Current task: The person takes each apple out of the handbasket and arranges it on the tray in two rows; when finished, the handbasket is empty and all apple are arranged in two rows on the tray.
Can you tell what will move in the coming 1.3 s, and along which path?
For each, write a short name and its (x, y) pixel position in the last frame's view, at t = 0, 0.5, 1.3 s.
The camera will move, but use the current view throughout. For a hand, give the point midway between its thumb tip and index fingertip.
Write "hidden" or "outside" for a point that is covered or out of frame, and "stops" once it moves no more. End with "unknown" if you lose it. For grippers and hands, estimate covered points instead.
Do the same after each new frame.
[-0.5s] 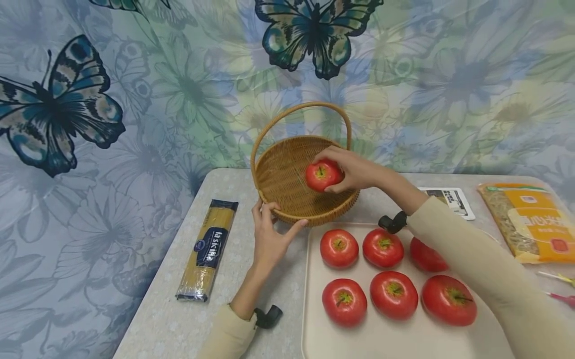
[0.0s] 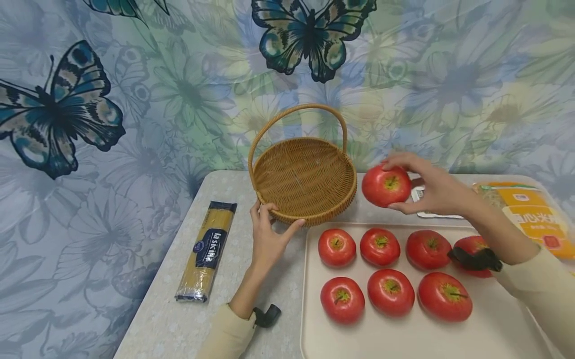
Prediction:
red apple: (386, 185) (510, 269) (497, 299)
right hand: (381, 191) (497, 264) (488, 295)

